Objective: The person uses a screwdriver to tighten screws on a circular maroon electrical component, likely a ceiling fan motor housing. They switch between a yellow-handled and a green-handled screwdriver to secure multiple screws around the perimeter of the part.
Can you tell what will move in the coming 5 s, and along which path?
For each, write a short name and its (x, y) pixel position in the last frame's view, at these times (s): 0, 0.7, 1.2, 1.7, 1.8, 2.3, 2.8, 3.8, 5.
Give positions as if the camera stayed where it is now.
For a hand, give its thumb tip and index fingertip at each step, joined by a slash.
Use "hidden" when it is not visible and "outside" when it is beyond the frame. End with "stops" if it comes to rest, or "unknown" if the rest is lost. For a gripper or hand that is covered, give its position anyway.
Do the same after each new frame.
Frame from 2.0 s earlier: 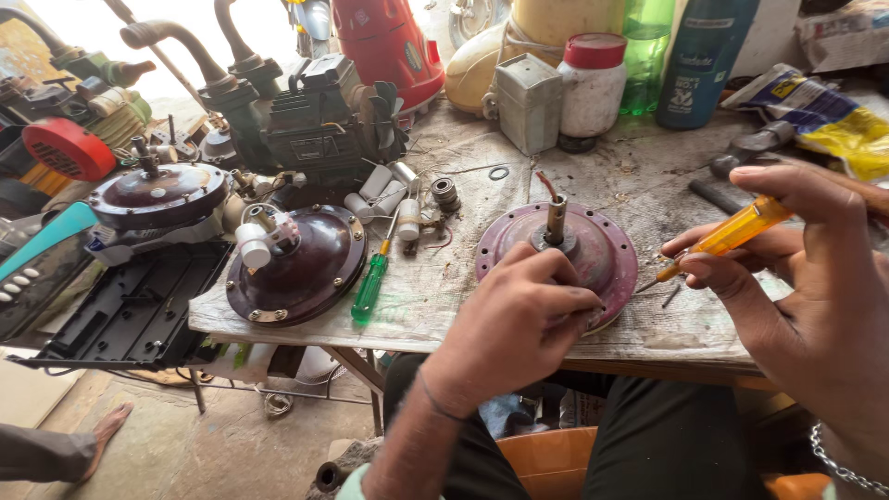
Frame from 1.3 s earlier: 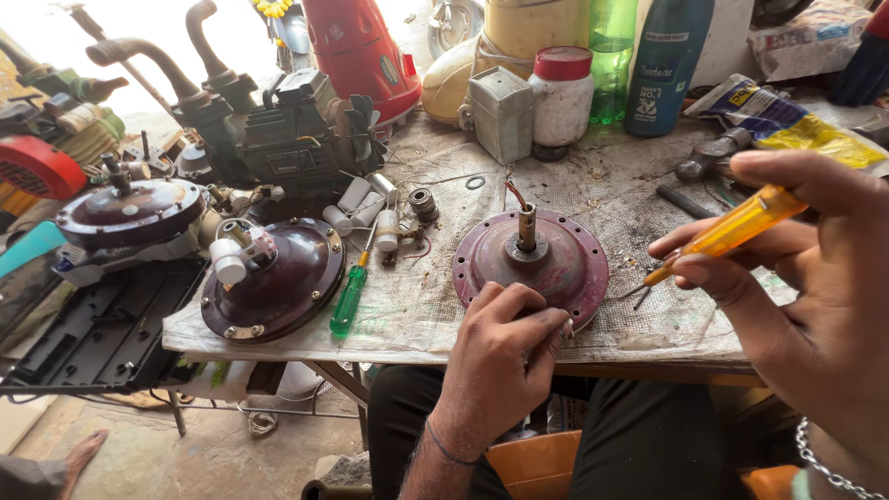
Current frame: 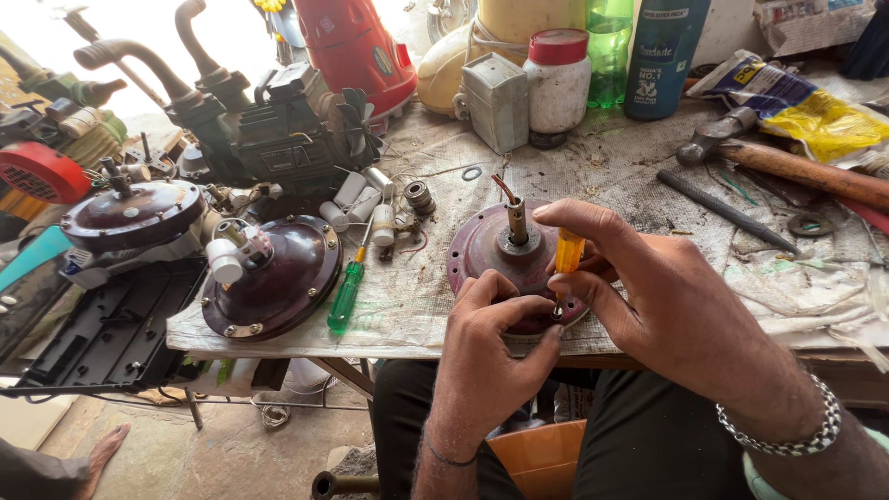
yellow-handled screwdriver: (565, 262) (570, 257) (566, 258) (567, 259) (565, 260) (566, 261) (563, 270) (561, 281) (564, 265)
right hand: (570, 286)/(548, 208) (587, 287)/(555, 200) (555, 285)/(553, 210) (555, 286)/(558, 213) (554, 283)/(559, 214) (555, 289)/(554, 213) (549, 297)/(531, 218) (559, 309)/(532, 249) (570, 293)/(539, 218)

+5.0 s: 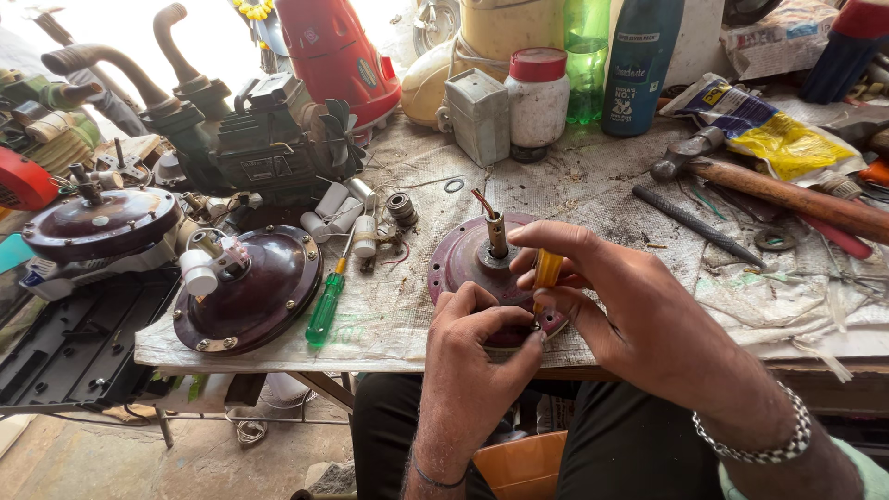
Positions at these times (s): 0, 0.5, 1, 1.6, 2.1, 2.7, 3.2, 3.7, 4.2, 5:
yellow-handled screwdriver: (545, 278) (547, 279) (548, 283) (544, 288) (542, 310) (563, 343) (557, 345) (561, 335) stops
left hand: (538, 339)/(532, 320) (535, 341)/(534, 315) (538, 341)/(535, 314) (543, 338)/(542, 314) (529, 348)/(501, 287) (541, 358)/(510, 302) stops
right hand: (551, 305)/(520, 231) (548, 312)/(518, 229) (535, 309)/(517, 236) (539, 315)/(510, 242) (537, 341)/(554, 320) (559, 360)/(547, 336) (575, 364)/(551, 337) (562, 351)/(555, 327) stops

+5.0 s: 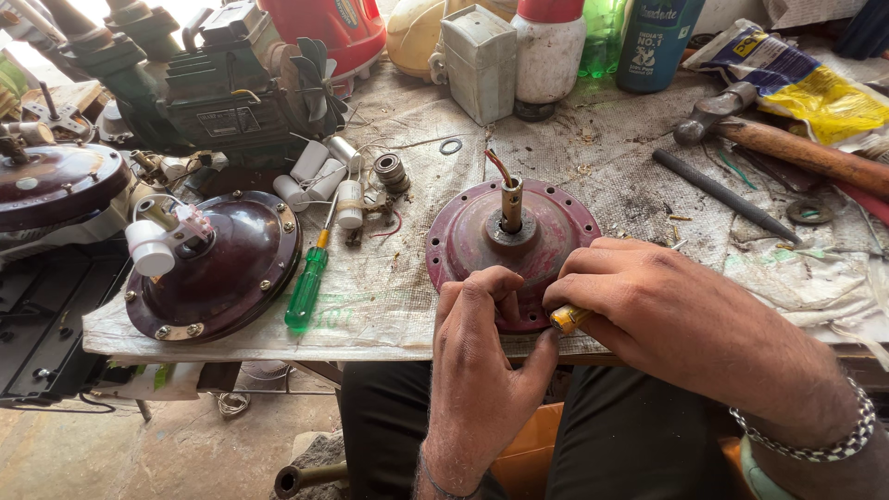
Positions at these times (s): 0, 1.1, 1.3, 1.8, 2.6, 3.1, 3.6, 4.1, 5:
yellow-handled screwdriver: (567, 318) (563, 313) (556, 304) (556, 302) (565, 301) (628, 216) (591, 242) (574, 247) (573, 250)
left hand: (547, 337)/(518, 281) (542, 336)/(517, 279) (542, 337)/(515, 279) (540, 337)/(514, 280) (543, 331)/(515, 275) (546, 324)/(513, 264) (549, 323)/(511, 249) (563, 319)/(493, 255) (566, 320)/(442, 233)
right hand: (568, 329)/(554, 306) (566, 338)/(568, 309) (555, 329)/(546, 291) (559, 326)/(564, 298) (559, 326)/(570, 308) (612, 249)/(632, 145) (581, 271)/(581, 193) (544, 283)/(549, 184) (541, 286)/(545, 185)

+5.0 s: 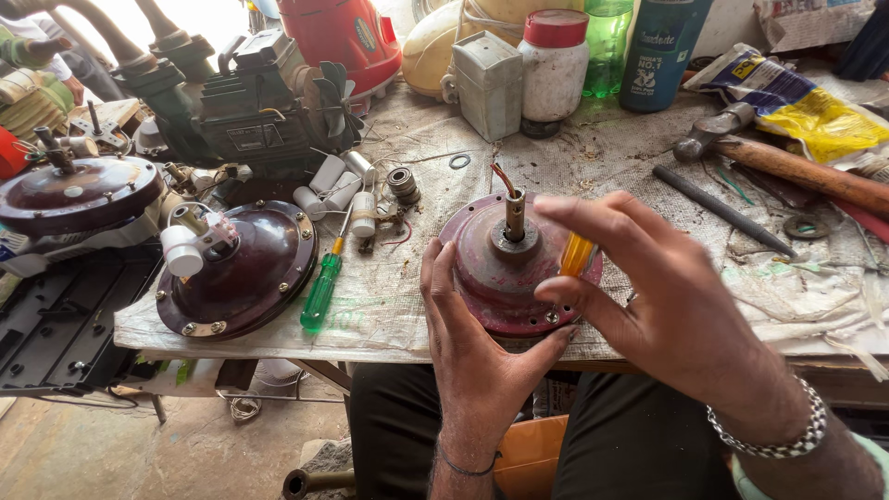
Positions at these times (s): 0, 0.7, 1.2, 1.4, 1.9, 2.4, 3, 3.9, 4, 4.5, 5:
yellow-handled screwdriver: (574, 260) (574, 260) (698, 189) (701, 194) (652, 228) (588, 269) (610, 233) (642, 220) (656, 198) (577, 246) (525, 243)
left hand: (569, 329)/(450, 242) (580, 338)/(446, 242) (358, 256)/(364, 229) (359, 253)/(370, 232) (348, 259)/(348, 241) (432, 257)/(445, 245) (446, 244)/(460, 231) (492, 305)/(491, 287) (504, 306)/(503, 293) (500, 309)/(469, 243) (503, 310)/(463, 244)
right hand: (543, 294)/(546, 198) (557, 295)/(552, 207) (674, 207)/(671, 121) (686, 213)/(665, 142) (623, 262)/(644, 234) (545, 331)/(604, 264) (576, 313)/(623, 249) (599, 269)/(620, 197) (621, 237)/(636, 172) (561, 259)/(588, 182) (524, 256)/(511, 191)

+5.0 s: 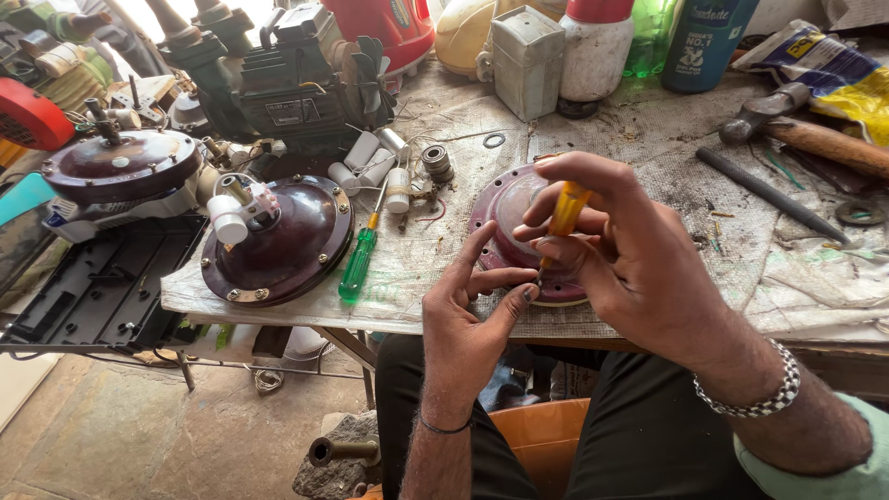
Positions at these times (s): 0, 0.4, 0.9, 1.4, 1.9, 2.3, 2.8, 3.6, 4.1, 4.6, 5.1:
yellow-handled screwdriver: (561, 222) (562, 223) (543, 225) (556, 241) (555, 230) (543, 225) (546, 222) (544, 233) (544, 225) (546, 282) (601, 282)
left hand: (531, 291)/(492, 225) (532, 287)/(490, 220) (533, 289)/(494, 224) (538, 292)/(503, 229) (532, 288)/(502, 233) (534, 285)/(513, 235) (530, 287)/(501, 230) (537, 291)/(506, 230) (535, 292)/(501, 232) (537, 298)/(502, 228) (596, 296)/(523, 198)
right hand: (558, 236)/(551, 168) (546, 244)/(531, 164) (528, 250)/(510, 169) (542, 265)/(527, 206) (533, 257)/(531, 182) (543, 249)/(516, 175) (531, 253)/(525, 165) (542, 258)/(519, 190) (534, 253)/(520, 178) (551, 303)/(543, 275) (619, 290)/(594, 271)

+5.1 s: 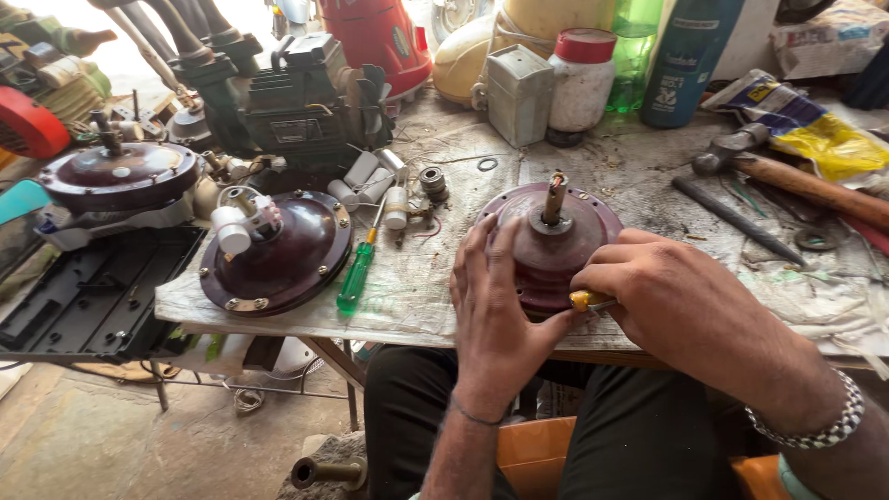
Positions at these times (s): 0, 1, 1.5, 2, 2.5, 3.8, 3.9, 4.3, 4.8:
yellow-handled screwdriver: (586, 300) (577, 292) (596, 286) (658, 227) (662, 236) (672, 237) stops
green-handled screwdriver: (361, 261) (361, 261) (361, 261) (361, 261) (361, 261) (343, 149) (461, 80) (688, 166) (658, 186)
left hand: (581, 313)/(513, 219) (588, 317)/(503, 227) (582, 320)/(501, 227) (581, 323)/(493, 228) (571, 307)/(557, 287) (580, 307)/(571, 281) (584, 306)/(579, 282) (585, 309)/(584, 267) (583, 314)/(586, 282)
right hand: (603, 307)/(580, 289) (604, 298)/(593, 286) (589, 302)/(590, 280) (626, 247)/(624, 212) (664, 246)/(638, 232) (377, 177)/(342, 168) (486, 133)/(455, 106) (667, 178)/(683, 92) (655, 188)/(687, 78)

